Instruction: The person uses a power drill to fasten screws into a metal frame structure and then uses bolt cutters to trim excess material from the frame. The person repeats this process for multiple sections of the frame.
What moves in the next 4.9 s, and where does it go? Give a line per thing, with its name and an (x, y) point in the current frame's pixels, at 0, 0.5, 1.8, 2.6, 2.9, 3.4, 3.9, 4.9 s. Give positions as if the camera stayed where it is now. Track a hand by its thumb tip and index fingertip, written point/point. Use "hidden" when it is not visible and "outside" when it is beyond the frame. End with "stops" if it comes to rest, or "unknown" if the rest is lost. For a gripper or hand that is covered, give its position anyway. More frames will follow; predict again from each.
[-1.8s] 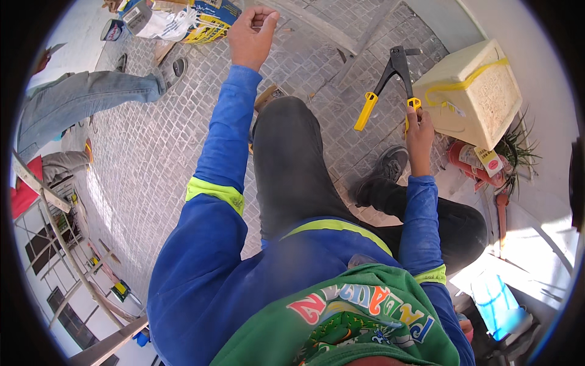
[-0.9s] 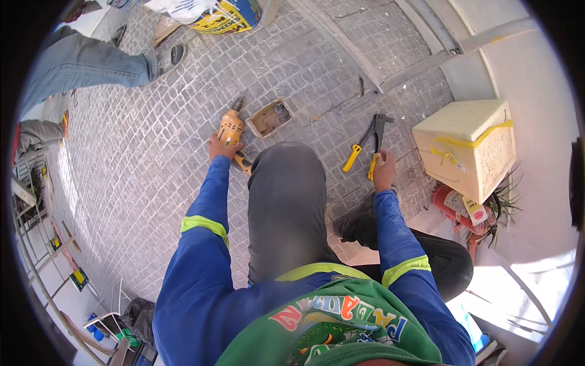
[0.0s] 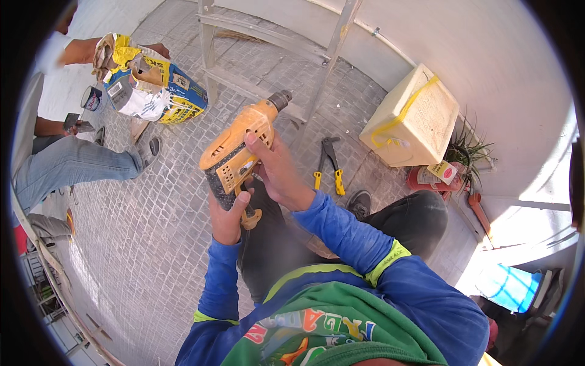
orange power drill: (239, 146) (263, 122) (277, 129) (289, 122) (283, 118) (281, 117) (276, 117) (266, 123)
left hand: (247, 190)/(224, 164) (272, 161)/(267, 146) (286, 178)/(269, 153) (302, 170)/(278, 143) (296, 163)/(275, 140) (293, 162)/(272, 139) (287, 159)/(269, 137) (282, 163)/(262, 143)
right hand: (249, 134)/(248, 129) (343, 7)/outside outside outside stops

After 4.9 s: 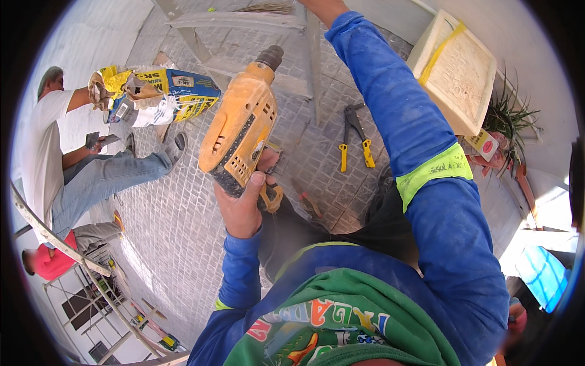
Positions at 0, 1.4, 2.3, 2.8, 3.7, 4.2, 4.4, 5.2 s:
orange power drill: (241, 125) (254, 120) (253, 119) (255, 119) (257, 120) (260, 121) stops
left hand: (259, 170)/(247, 143) (269, 166)/(258, 140) (267, 164)/(259, 138) (269, 164)/(262, 139) (271, 165)/(263, 139) (275, 166)/(270, 139) stops

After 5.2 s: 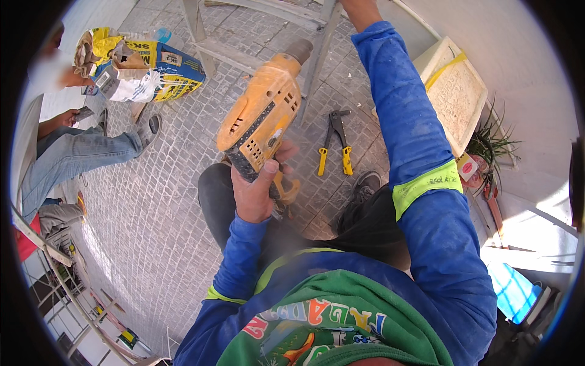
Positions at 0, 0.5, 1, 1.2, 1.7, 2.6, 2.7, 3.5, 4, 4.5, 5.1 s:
orange power drill: (261, 112) (264, 111) (266, 113) (265, 113) (272, 115) (284, 118) (284, 117) (280, 113) (277, 112) (279, 112) (286, 87)
left hand: (271, 161)/(267, 132) (272, 161)/(271, 132) (282, 161)/(269, 132) (282, 161)/(269, 132) (292, 158)/(280, 139) (308, 165)/(276, 142) (309, 166)/(275, 139) (305, 160)/(277, 135) (299, 156)/(276, 134) (296, 157)/(271, 137) (304, 131)/(288, 112)

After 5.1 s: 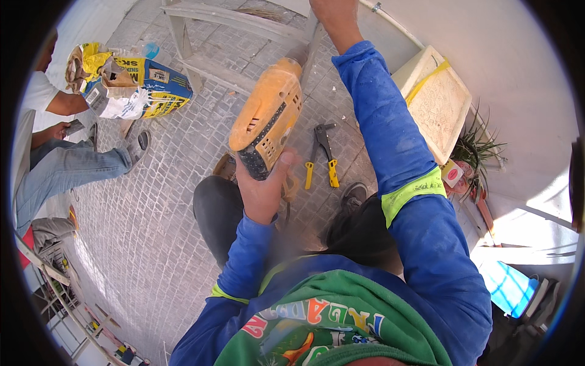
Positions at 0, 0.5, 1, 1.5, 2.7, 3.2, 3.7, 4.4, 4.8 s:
orange power drill: (268, 112) (242, 138) (134, 188) (195, 202) (199, 193) stops
left hand: (288, 151)/(272, 132) (257, 188)/(244, 158) (138, 217)/(141, 201) (195, 217)/(198, 207) (227, 197)/(224, 193) (240, 167)/(240, 168) (239, 173)/(238, 174) (237, 174)/(236, 176) (238, 178)/(237, 180)
right hand: outside outside outside (329, 157)/(338, 139) (321, 169)/(322, 161) (319, 165)/(325, 155) (337, 162)/(340, 150) (333, 167)/(340, 158) (333, 172)/(341, 166)

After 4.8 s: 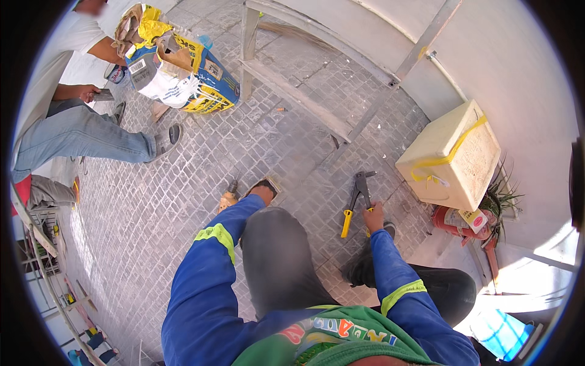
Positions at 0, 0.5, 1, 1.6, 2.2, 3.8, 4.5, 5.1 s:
yellow-handled rivet gun: (359, 195) (359, 193) (358, 196) (354, 196) (355, 197) (329, 195) (341, 181) (361, 162)
small metal rivet: hidden hidden hidden hidden hidden (297, 156) (336, 107) (374, 94)
left hand: (267, 197)/(265, 198) (265, 196)/(264, 197) (267, 195)/(267, 196) (268, 197)/(268, 196) (268, 195)/(268, 196) (287, 148)/(293, 142) (309, 160)/(297, 137) (350, 158)/(358, 145)
right hand: (363, 208)/(371, 203) (364, 209)/(370, 202) (365, 210)/(371, 203) (363, 211)/(368, 205) (366, 213)/(371, 205) (352, 198)/(357, 180) (355, 185)/(364, 166) (363, 175)/(365, 158)

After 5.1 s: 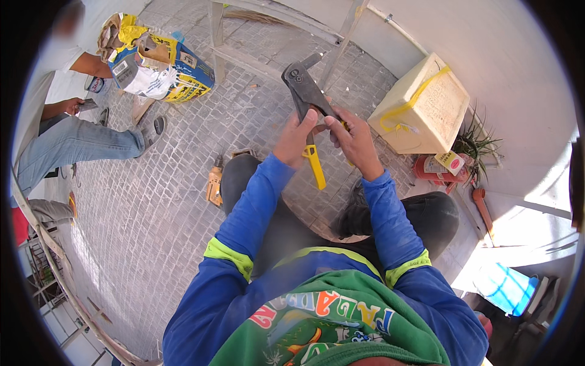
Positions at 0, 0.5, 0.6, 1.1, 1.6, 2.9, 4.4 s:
yellow-handled rivet gun: (313, 102) (334, 88) (336, 88) (340, 85) stops
left hand: (309, 107)/(317, 98) (338, 78)/(343, 78) (340, 78)/(343, 77) (346, 75)/(344, 74) (358, 69)/(350, 74) (363, 85)/(356, 84) (362, 90)/(357, 91)
right hand: (327, 122)/(327, 109) (338, 117)/(355, 91) (341, 119)/(355, 87) (349, 114)/(363, 88) (356, 128)/(379, 102) (374, 110)/(373, 105) (370, 109)/(366, 106)

